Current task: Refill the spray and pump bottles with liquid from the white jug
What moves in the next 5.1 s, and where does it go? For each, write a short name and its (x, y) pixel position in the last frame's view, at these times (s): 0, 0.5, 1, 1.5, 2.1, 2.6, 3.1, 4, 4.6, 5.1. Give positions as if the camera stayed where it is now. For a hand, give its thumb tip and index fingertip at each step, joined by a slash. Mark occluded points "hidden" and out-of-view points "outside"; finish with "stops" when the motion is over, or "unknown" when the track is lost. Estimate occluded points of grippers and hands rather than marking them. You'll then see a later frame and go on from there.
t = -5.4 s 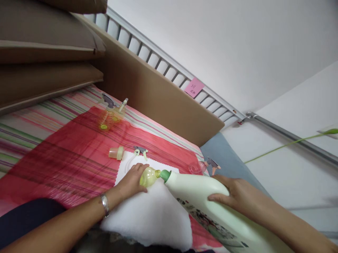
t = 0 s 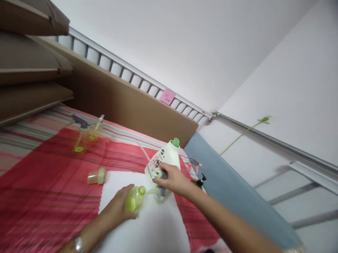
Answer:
round yellow spray bottle: (135, 200) (133, 201) (134, 202) (134, 203) (133, 202) (134, 202) (134, 202) (133, 203) (135, 203) (134, 207)
gray and pale green spray head: (160, 181) (190, 198) hidden hidden (140, 188) (147, 182) (148, 194) (146, 197) (143, 197) (137, 188)
left hand: (130, 218)/(132, 188) (132, 221)/(132, 188) (133, 222)/(133, 188) (133, 221)/(134, 189) (133, 221)/(133, 188) (134, 221)/(133, 188) (133, 220)/(133, 188) (134, 222)/(133, 189) (137, 195)/(137, 191) (135, 192)/(138, 184)
right hand: (147, 179)/(153, 176) (187, 199)/(185, 197) (165, 185)/(161, 187) (148, 192)/(134, 191) (145, 195)/(140, 188) (145, 191)/(144, 183) (142, 194)/(143, 190) (139, 196)/(140, 189) (137, 196)/(136, 189) (146, 187)/(141, 181)

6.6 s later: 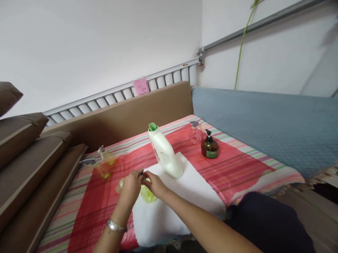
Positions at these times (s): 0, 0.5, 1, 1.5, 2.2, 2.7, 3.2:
right hand: (141, 182)/(141, 179) (140, 186)/(141, 178) (140, 186)/(141, 183) (140, 187)/(141, 179) (142, 183)/(143, 181) (142, 185)/(144, 182) (140, 185)/(141, 186)

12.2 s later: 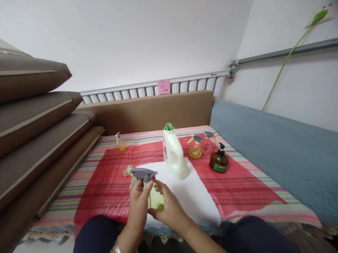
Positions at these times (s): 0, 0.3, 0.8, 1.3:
tall ribbed yellow spray bottle: (156, 198) (156, 198) (168, 195) (157, 180)
gray and pale green spray head: (143, 175) (134, 173) (126, 157) (128, 174)
left hand: (152, 180)/(151, 175) (143, 176)/(144, 171) (132, 164)/(130, 162) (127, 184)/(126, 178)
right hand: (151, 210)/(154, 180) (153, 213)/(156, 182) (165, 201)/(170, 180) (154, 188)/(159, 171)

